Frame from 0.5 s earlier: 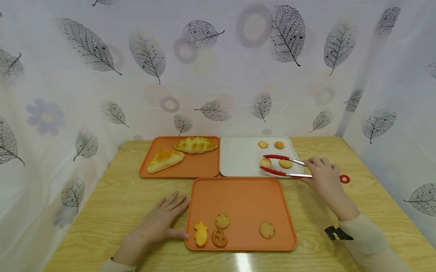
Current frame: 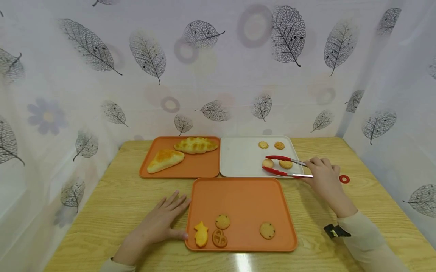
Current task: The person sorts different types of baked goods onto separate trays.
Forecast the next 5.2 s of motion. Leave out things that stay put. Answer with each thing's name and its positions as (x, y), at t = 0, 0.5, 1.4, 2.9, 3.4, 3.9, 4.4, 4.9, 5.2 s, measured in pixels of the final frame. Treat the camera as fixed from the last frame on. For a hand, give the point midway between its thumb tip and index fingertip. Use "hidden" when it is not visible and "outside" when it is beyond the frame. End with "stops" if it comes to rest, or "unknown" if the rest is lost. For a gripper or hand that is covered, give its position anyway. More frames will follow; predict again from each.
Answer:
red-tipped metal tongs: (302, 169) (303, 169) (310, 187) (307, 215) (304, 207) (306, 207) (304, 194) (297, 173) (291, 161)
round chocolate chip cookie: (268, 230) (268, 230) (268, 230) (271, 228) (269, 217) (270, 219) (266, 204) (259, 181) (254, 168)
right hand: (303, 172) (303, 171) (312, 189) (308, 215) (306, 209) (308, 208) (306, 195) (298, 174) (293, 163)

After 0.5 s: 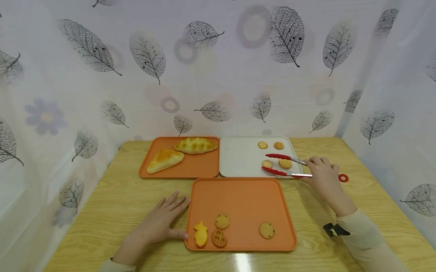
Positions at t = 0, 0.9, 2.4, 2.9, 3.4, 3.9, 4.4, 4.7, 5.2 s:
red-tipped metal tongs: (302, 168) (309, 186) (306, 214) (303, 206) (305, 206) (303, 194) (296, 173) (290, 161) (282, 146)
round chocolate chip cookie: (267, 230) (267, 230) (271, 228) (269, 217) (270, 219) (266, 203) (259, 181) (254, 167) (250, 149)
right hand: (302, 171) (311, 189) (307, 214) (305, 208) (307, 207) (305, 194) (297, 174) (292, 162) (284, 148)

